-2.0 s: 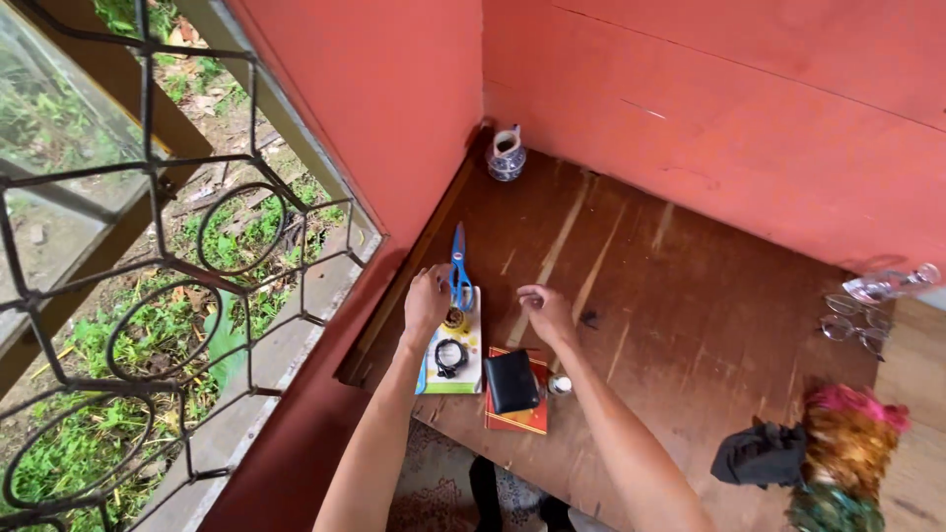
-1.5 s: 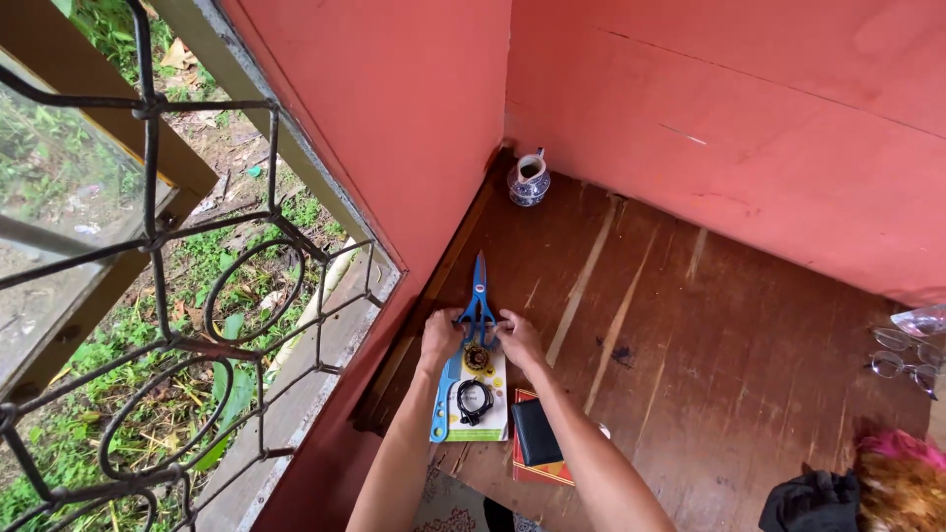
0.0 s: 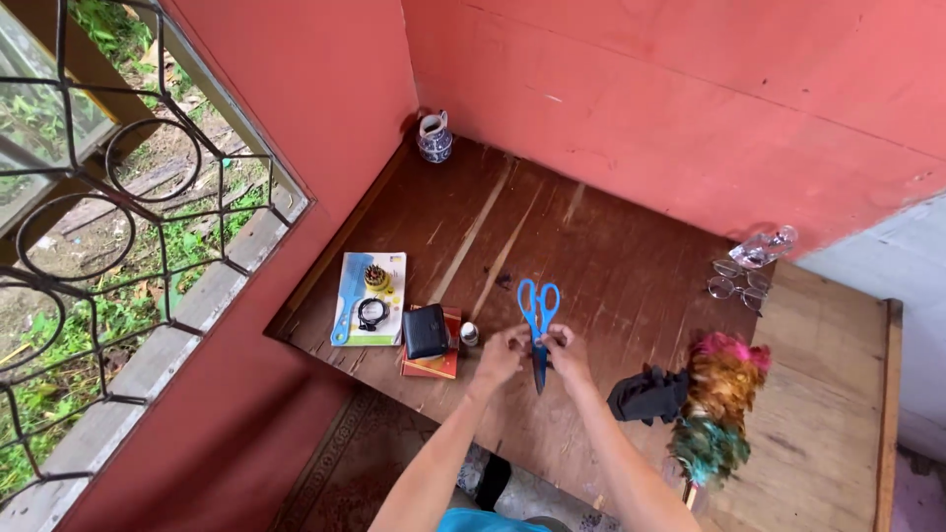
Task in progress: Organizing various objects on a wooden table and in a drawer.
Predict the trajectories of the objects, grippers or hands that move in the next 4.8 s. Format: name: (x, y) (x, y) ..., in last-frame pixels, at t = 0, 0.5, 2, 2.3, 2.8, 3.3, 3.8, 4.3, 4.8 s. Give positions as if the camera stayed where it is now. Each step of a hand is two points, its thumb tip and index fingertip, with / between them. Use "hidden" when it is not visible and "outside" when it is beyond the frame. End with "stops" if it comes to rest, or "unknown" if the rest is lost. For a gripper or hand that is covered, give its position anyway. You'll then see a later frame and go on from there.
blue scissors: (538, 328) (542, 396) stops
left hand: (519, 347)/(530, 327) (530, 412)/(532, 392) outside outside outside outside outside outside (545, 487)/(534, 461)
right hand: (544, 334)/(544, 329) (548, 408)/(547, 390) outside outside outside outside outside outside (603, 486)/(597, 470)

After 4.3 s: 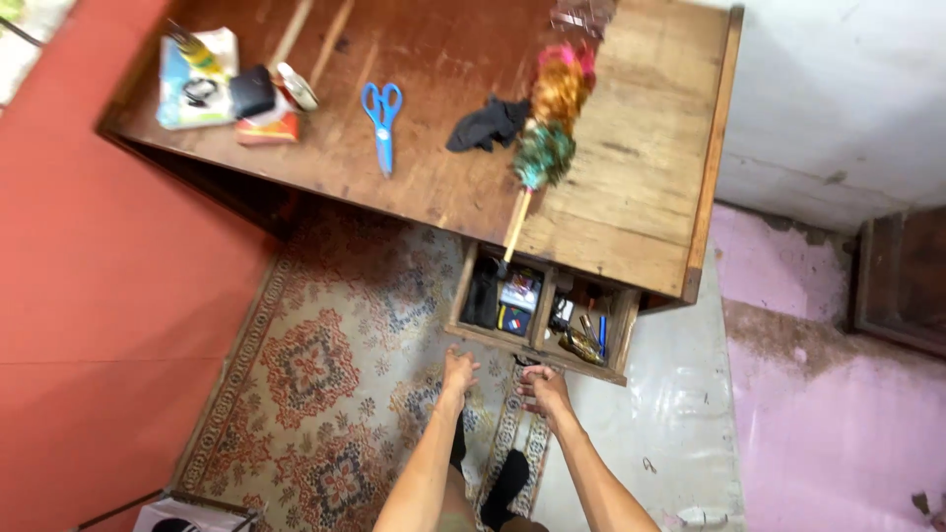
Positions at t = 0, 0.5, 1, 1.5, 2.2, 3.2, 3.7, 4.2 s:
blue scissors: (383, 126) (383, 126) (381, 126) (434, 118) (539, 336) (494, 293) (502, 292) (502, 292)
left hand: (472, 353)/(457, 343) (368, 176)/(355, 153) (370, 152)/(373, 151) (428, 143)/(422, 132) (545, 360)/(543, 349) (499, 310)/(503, 303) (467, 323)/(464, 308) (470, 344)/(453, 327)
right hand: (526, 372)/(524, 372) (425, 165)/(422, 157) (385, 157)/(387, 147) (439, 157)/(441, 137) (558, 370)/(554, 351) (512, 298)/(508, 299) (572, 335)/(573, 326) (612, 382)/(615, 374)

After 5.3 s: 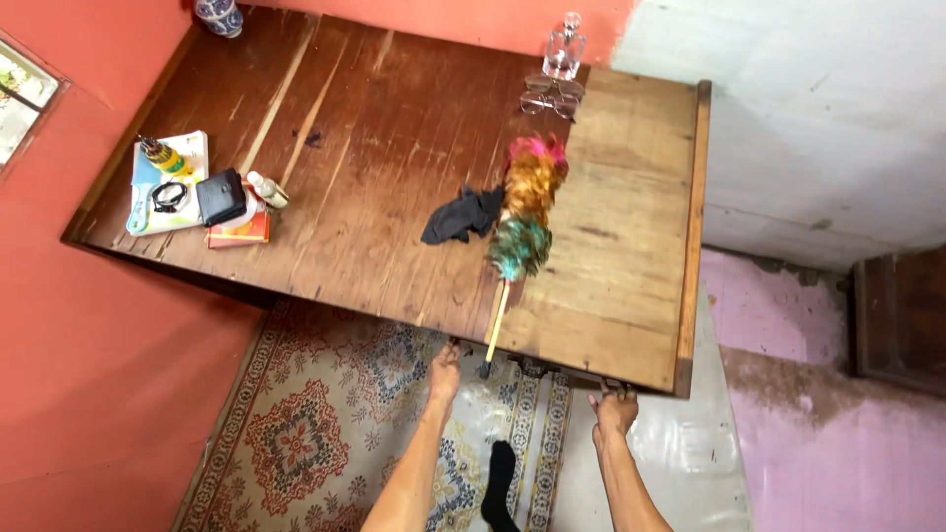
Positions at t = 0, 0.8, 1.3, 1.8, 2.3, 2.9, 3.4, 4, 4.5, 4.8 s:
coiled black cable: (168, 195) (168, 195) (168, 195) (172, 184) (155, 90) (224, 87) (255, 42) (276, 36) (260, 15) (260, 15)
left hand: (454, 358)/(451, 337) (270, 282)/(271, 272) (115, 188)/(123, 182) (150, 179)/(148, 183) (144, 89)/(144, 80) (214, 96)/(222, 93) (244, 45)/(247, 43) (263, 52)/(268, 38) (146, 65)/(157, 54) (132, 126)/(137, 123)
right hand: (606, 390)/(627, 375) (342, 284)/(335, 278) (177, 172)/(172, 165) (194, 185)/(202, 172) (173, 88)/(185, 85) (229, 83)/(238, 82) (264, 39)/(275, 43) (284, 41)/(293, 30) (201, 57)/(201, 52) (181, 136)/(182, 120)

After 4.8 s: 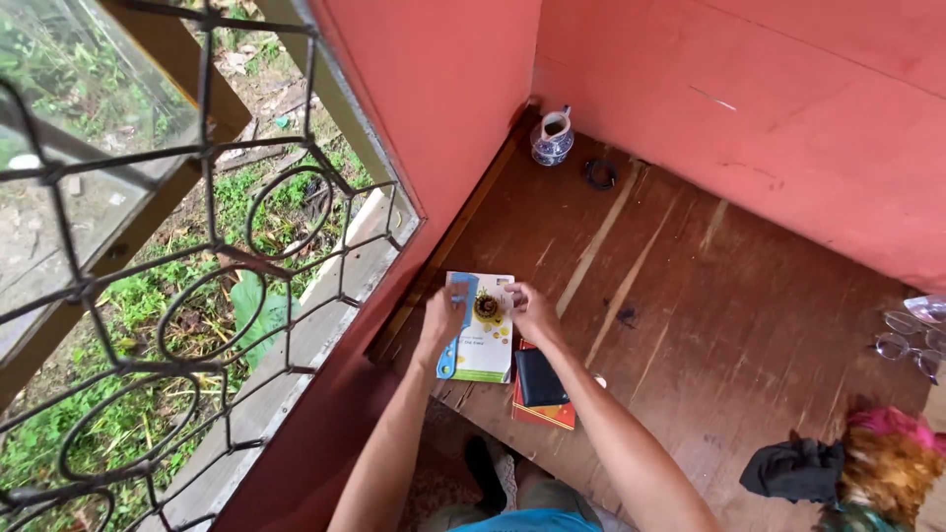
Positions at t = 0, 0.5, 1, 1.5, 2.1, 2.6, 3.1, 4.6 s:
yellow screwdriver bit set: (488, 307) (494, 305) (518, 200) (510, 178) (519, 179) stops
light blue comb: (458, 318) (458, 318) (458, 318) (458, 318) (458, 318) (450, 323) (439, 333) (732, 303)
left hand: (464, 292)/(466, 285) (488, 318)/(481, 291) (502, 210)/(507, 185) (492, 184)/(499, 164) (446, 281)/(450, 267) (451, 363)/(435, 330) (437, 376)/(423, 339) (683, 278)/(678, 259)
right hand: (506, 312)/(506, 289) (507, 323)/(508, 295) (530, 215)/(530, 191) (520, 186)/(520, 170) (474, 285)/(471, 279) (465, 344)/(470, 320) (453, 339)/(451, 336) (745, 343)/(743, 335)

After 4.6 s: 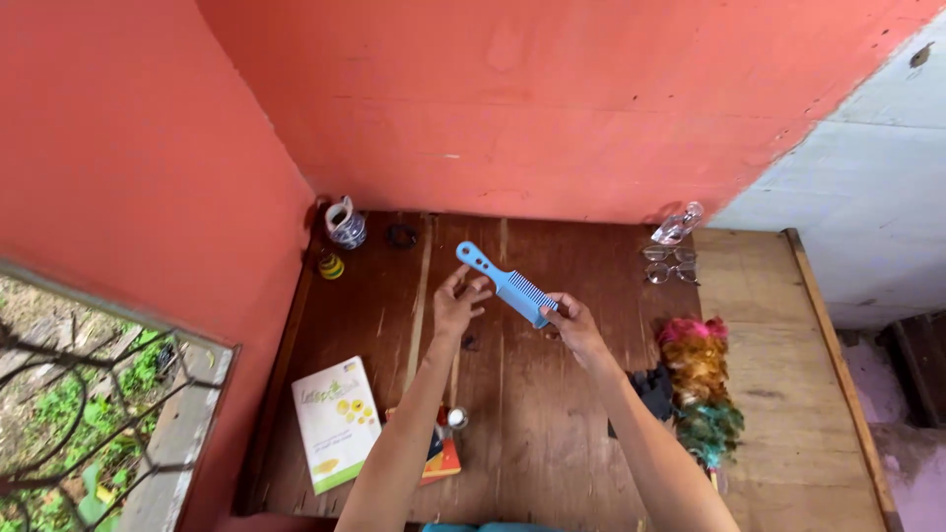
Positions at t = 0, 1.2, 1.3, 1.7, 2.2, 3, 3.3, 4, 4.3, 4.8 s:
light blue comb: (508, 285) (577, 298) (590, 284) (616, 263) (617, 261) (608, 254) stops
small clear bottle with white cap: (457, 418) (457, 418) (457, 418) (457, 418) (457, 418) (462, 406) (468, 408) (408, 297) (348, 245) (369, 223)
left hand: (475, 282)/(467, 269) (562, 317)/(561, 304) (573, 302)/(574, 287) (603, 278)/(604, 269) (590, 283)/(588, 275) (445, 411)/(451, 392) (451, 415)/(456, 396) (407, 316)/(402, 300) (343, 267)/(339, 249) (368, 247)/(364, 227)
right hand: (539, 310)/(537, 304) (587, 326)/(591, 312) (598, 311)/(603, 297) (629, 284)/(632, 270) (623, 279)/(626, 268) (469, 418)/(460, 396) (471, 419)/(465, 396) (410, 304)/(414, 287) (353, 254)/(352, 238) (378, 225)/(374, 211)

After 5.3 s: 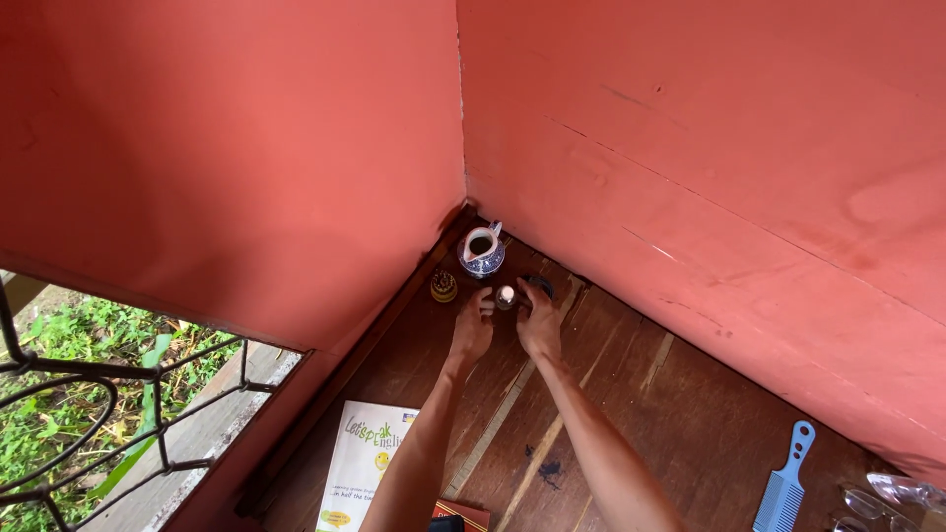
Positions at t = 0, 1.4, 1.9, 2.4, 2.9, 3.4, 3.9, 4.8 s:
small clear bottle with white cap: (506, 297) (809, 501) (862, 451) stops
black wallet: (446, 525) (446, 525) (446, 525) (446, 525) (446, 525) outside outside (673, 514)
left hand: (483, 317)/(488, 288) (755, 484)/(780, 470) (809, 448)/(842, 433) (788, 442)/(812, 414) (524, 467)/(545, 449) outside/(396, 506) outside/(449, 512) (660, 512)/(649, 473)
right hand: (523, 310)/(520, 277) (816, 528)/(849, 519) (873, 491)/(892, 458) (861, 496)/(880, 475) (643, 528)/(642, 510) outside/(465, 521) outside outside/(701, 525)

